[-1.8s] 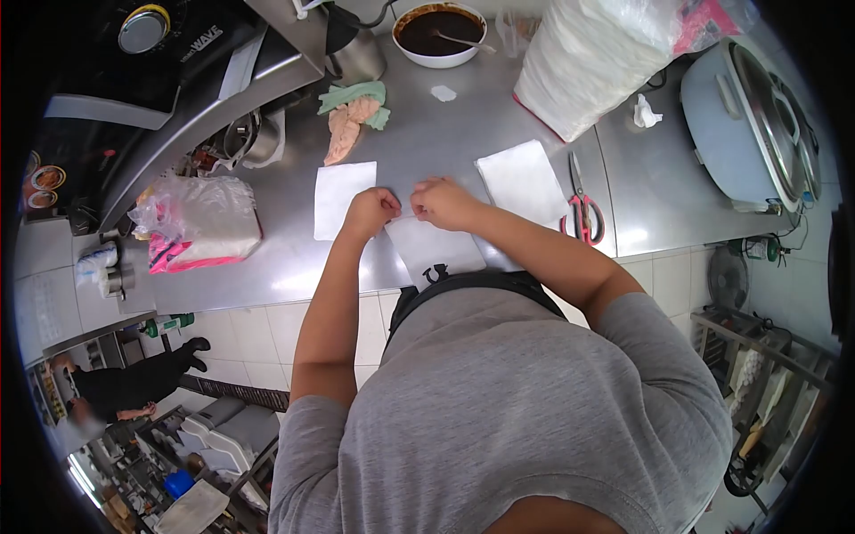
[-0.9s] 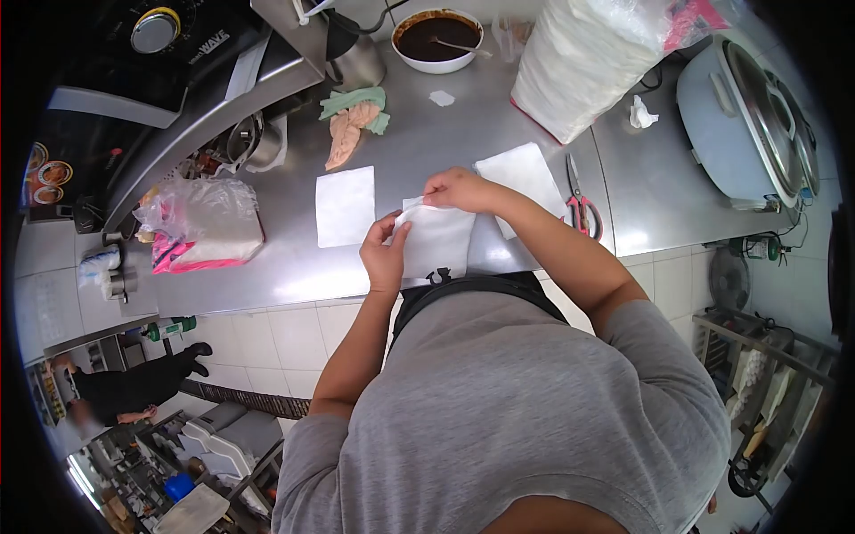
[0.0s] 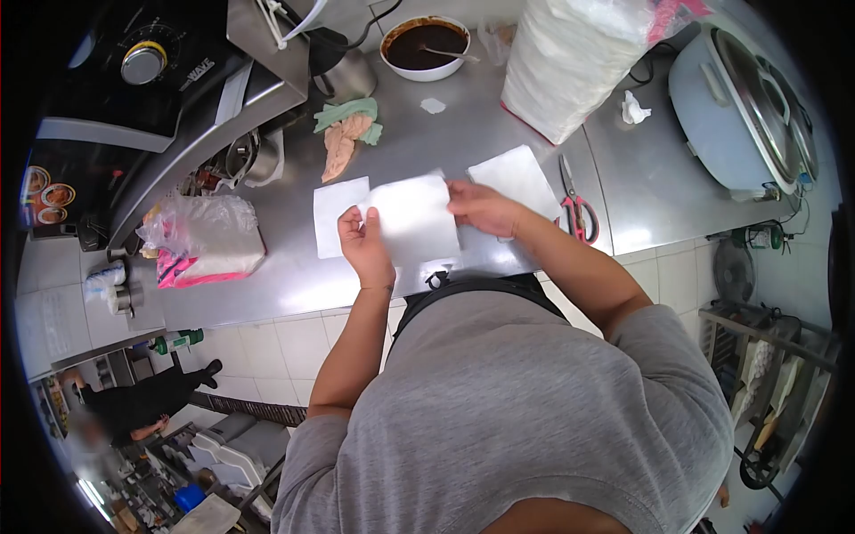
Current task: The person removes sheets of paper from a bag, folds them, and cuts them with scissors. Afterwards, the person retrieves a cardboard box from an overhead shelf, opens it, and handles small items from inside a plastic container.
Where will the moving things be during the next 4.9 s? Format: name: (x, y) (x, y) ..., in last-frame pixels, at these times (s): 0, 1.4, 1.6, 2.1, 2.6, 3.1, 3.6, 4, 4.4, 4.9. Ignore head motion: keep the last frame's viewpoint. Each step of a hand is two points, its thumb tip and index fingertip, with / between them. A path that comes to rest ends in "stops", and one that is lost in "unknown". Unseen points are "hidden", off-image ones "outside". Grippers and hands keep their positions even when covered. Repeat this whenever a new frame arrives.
stack of white napkins: (516, 184) (504, 188) (488, 186) (400, 201) (491, 191) (516, 156) (512, 155) (737, 22) hidden hidden
tall plastic bag of napkins: (576, 59) (576, 59) (576, 59) (576, 59) (576, 59) (576, 59) (576, 59) (576, 59) (592, 31) (589, 27)
left hand: (374, 210)/(364, 208) (494, 193)/(484, 179) (468, 195)/(454, 166) (387, 191)/(392, 173) (471, 196)/(482, 180) (417, 149)/(447, 149) (507, 169)/(478, 130) outside outside unknown
right hand: (443, 207)/(427, 199) (522, 191)/(527, 179) (521, 187)/(522, 167) (553, 162)/(551, 143) (511, 175)/(490, 181) (524, 180)/(521, 151) (549, 162)/(526, 127) (763, 86)/(768, 66) unknown

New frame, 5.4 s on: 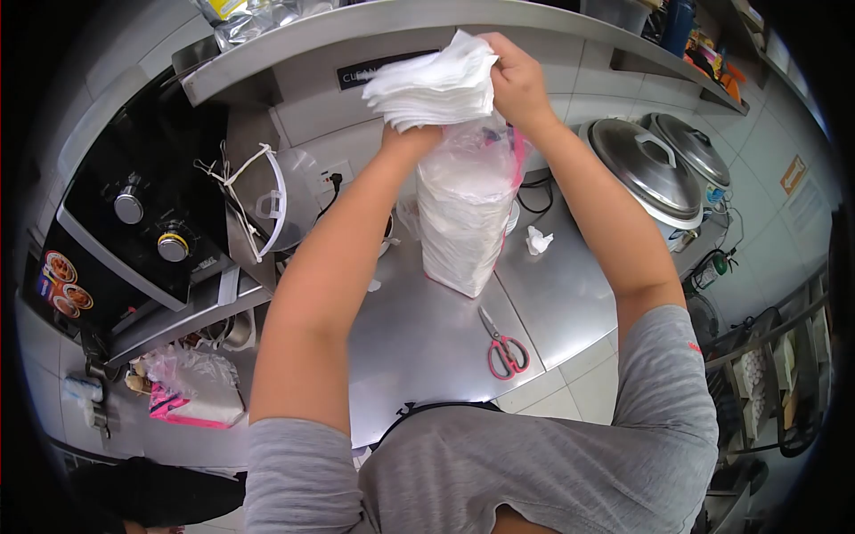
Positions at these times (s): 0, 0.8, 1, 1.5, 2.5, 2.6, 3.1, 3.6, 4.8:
stack of white napkins: (432, 85) (478, 151) (485, 166) hidden hidden hidden hidden hidden hidden
white paper napkin sheets: (281, 405) (281, 405) (281, 405) (281, 405) (281, 405) (278, 403) (314, 381) (313, 384) (328, 374)
pink-handled scissors: (501, 344) (501, 344) (501, 344) (501, 344) (501, 344) (501, 344) (455, 321) stops
tall plastic bag of napkins: (469, 200) (472, 201) (474, 201) (467, 201) (467, 222) stops
left hand: (439, 101)/(440, 76) (418, 131)/(445, 95) (427, 130)/(454, 94) (420, 130)/(447, 94) (284, 366)/(282, 364) (286, 401)/(276, 397) (327, 382)/(325, 382) (324, 388)/(320, 385) (310, 383)/(290, 368)
right hand: (477, 61)/(468, 45) (484, 136)/(480, 140) (480, 147)/(476, 151) (471, 124)/(467, 109) (566, 202)/(561, 189) (515, 298)/(520, 284) (436, 353)/(436, 331) (330, 373)/(336, 369) (383, 383)/(378, 370)

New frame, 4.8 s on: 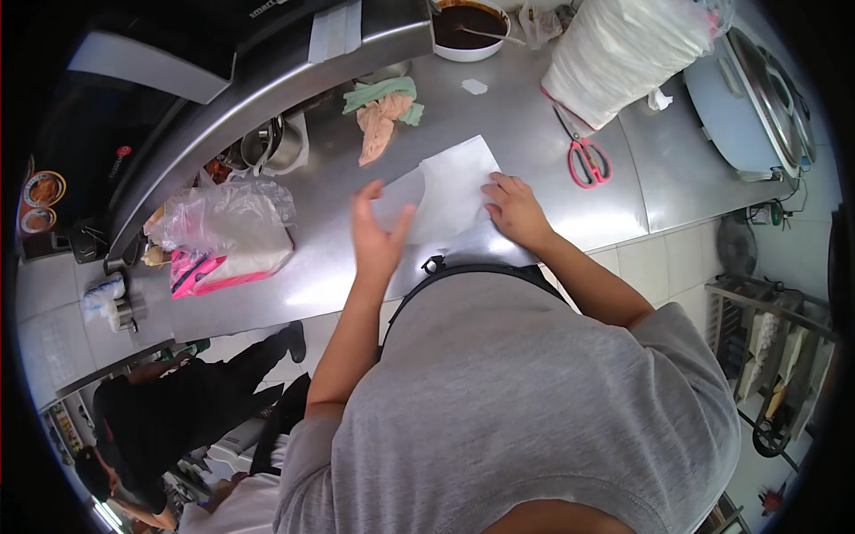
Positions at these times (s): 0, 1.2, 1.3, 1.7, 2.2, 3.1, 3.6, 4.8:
white paper napkin sheets: (438, 192) (460, 190) (461, 182) (472, 183) (478, 175) (458, 192) (456, 190) (463, 189)
left hand: (408, 205)/(379, 185) (481, 228)/(466, 177) (480, 230)/(467, 178) (480, 231)/(467, 177) (434, 149)/(501, 147) (404, 216)/(400, 220) (401, 212)/(396, 219) (404, 211)/(394, 214)
right hand: (492, 208)/(487, 191) (508, 159)/(504, 158) (518, 157)/(512, 158) (564, 138)/(555, 140) (491, 169)/(480, 166) (521, 176)/(518, 163) (528, 176)/(522, 168) (432, 209)/(424, 180)

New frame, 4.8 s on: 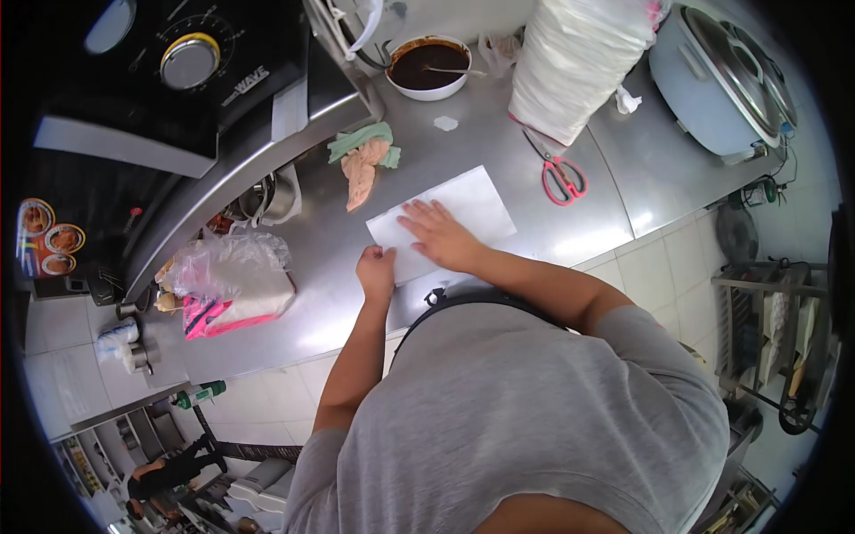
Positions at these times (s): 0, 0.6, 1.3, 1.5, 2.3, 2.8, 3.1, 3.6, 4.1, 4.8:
small pink and clear napkin bag: (232, 283) (232, 283) (220, 292) (188, 323) (269, 325) (339, 281) (365, 269) (279, 247) (277, 259) (277, 259)
thick stack of white napkins: hidden hidden hidden hidden hidden hidden (268, 416) (554, 175) (452, 234) (447, 121)
left hand: (392, 249)/(383, 254) (455, 246)/(434, 210) (175, 288)/(172, 282) (114, 344)/(110, 332) (210, 429)/(202, 422) (274, 291)/(298, 281) (275, 311)/(283, 303) (221, 304)/(228, 298) (382, 230)/(410, 224) (372, 168)/(356, 154)
right hand: (415, 246)/(404, 219) (452, 232)/(455, 193) (238, 309)/(221, 305) (136, 344)/(126, 348) (242, 368)/(230, 357) (269, 380)/(252, 366) (201, 446)/(167, 412) (642, 144)/(611, 99) (482, 202)/(454, 191) (463, 148)/(445, 115)

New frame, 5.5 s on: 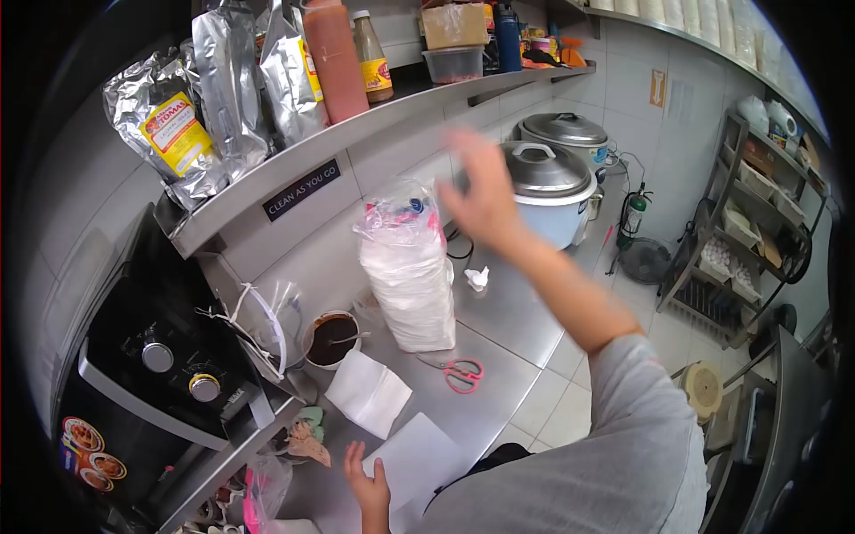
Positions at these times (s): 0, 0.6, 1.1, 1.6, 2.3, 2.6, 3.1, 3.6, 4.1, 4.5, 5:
small cardboard box: (454, 25) (462, 28) (578, 125) (532, 293) (512, 312) (519, 310) (524, 312) (535, 317) (527, 318) (536, 299) (536, 299)
left hand: (379, 462)/(362, 446) (473, 344)/(459, 335) (568, 241)/(503, 216) (513, 314)/(496, 312) (503, 333)/(488, 332) (510, 334)/(495, 330) (515, 334)/(503, 332) (522, 335)/(506, 325) (521, 339)/(495, 330) (539, 306)/(512, 284) (537, 300)/(517, 296)
right hand: (445, 184)/(442, 142) (443, 5)/outside (573, 86)/(569, 72) (551, 278)/(541, 268) (517, 310)/(504, 301) (505, 322)/(499, 313) (511, 308)/(506, 303) (521, 334)/(517, 334) (533, 278)/(534, 280) (544, 280)/(544, 280) (544, 291)/(539, 282)

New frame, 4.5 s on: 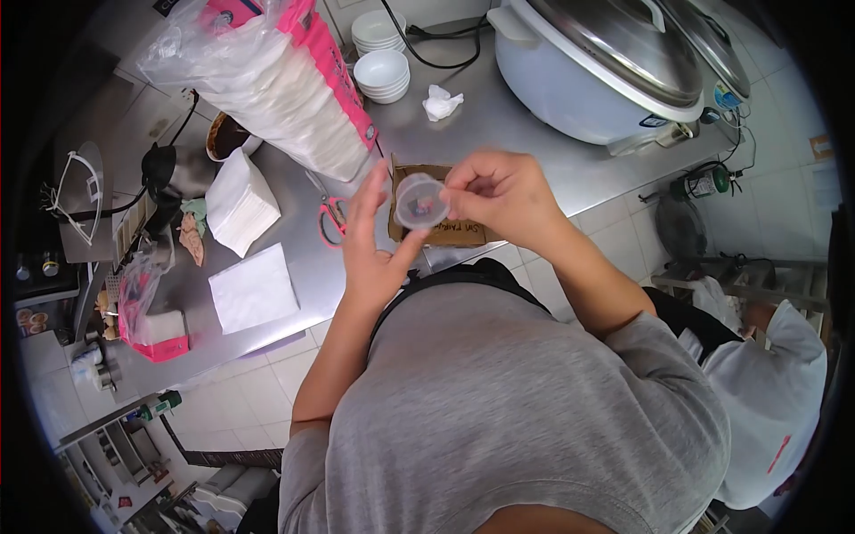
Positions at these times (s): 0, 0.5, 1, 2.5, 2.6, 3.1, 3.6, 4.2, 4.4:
small clear lidded plastic cup: (421, 202) (421, 202) (422, 205) (439, 226) (439, 227) (441, 231) (445, 228) (430, 214) (425, 210)
tiny red item: hidden hidden hidden (437, 219) (437, 222) (436, 223) (444, 216) (465, 214) hidden
left hand: (420, 228)/(382, 170) (433, 211)/(405, 185) (450, 208)/(432, 190) (460, 236)/(450, 200) (460, 237)/(450, 200) (464, 244)/(452, 211) (469, 246)/(456, 213) (457, 226)/(441, 206) (448, 217)/(429, 201)
right hand: (445, 197)/(450, 194) (431, 217)/(435, 194) (440, 222)/(440, 209) (451, 215)/(449, 208) (450, 216)/(450, 210) (453, 211)/(453, 212) (459, 209)/(462, 206) (478, 204)/(474, 195) (478, 172)/(467, 166)

